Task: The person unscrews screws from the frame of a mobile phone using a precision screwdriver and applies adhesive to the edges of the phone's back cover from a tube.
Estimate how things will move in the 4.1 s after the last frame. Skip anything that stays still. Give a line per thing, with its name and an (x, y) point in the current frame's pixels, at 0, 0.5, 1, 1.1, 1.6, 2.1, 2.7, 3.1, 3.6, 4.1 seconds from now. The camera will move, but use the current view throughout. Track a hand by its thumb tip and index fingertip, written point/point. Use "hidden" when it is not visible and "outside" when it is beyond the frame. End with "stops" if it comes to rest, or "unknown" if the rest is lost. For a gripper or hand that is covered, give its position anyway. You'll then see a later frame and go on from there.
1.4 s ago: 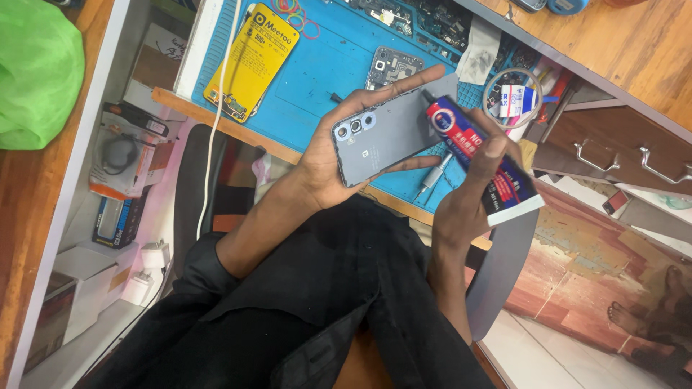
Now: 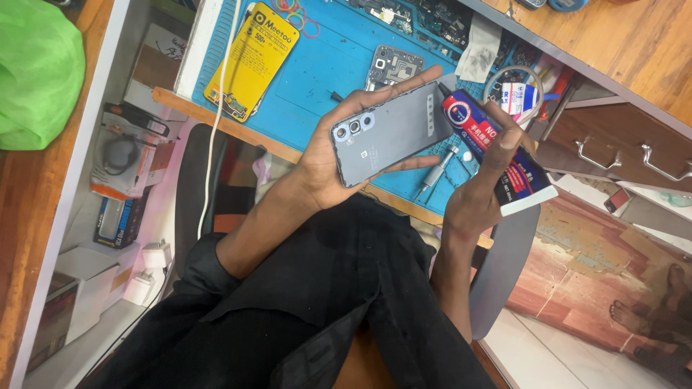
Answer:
gray phone back cover: (394, 130) (393, 130) (393, 131) (394, 131) (393, 132) (394, 132) (390, 133) (394, 148) (395, 161) (394, 162)
blue and red adhesive tube: (500, 150) (494, 151) (504, 147) (500, 150) (508, 144) (509, 143) (534, 146) (551, 154) (486, 173) (468, 171)
left hand: (373, 87)/(431, 72) (375, 89)/(430, 73) (373, 88)/(431, 73) (374, 88)/(432, 74) (374, 90)/(430, 77) (373, 90)/(429, 79) (370, 102)/(424, 73) (404, 144)/(402, 57) (348, 84)/(409, 96) (349, 89)/(417, 94)
right hand: (518, 137)/(493, 110) (507, 137)/(487, 111) (522, 131)/(499, 106) (515, 135)/(498, 109) (526, 131)/(504, 105) (528, 131)/(504, 105) (559, 140)/(538, 110) (586, 149)/(545, 107) (498, 157)/(473, 122) (477, 155)/(451, 128)

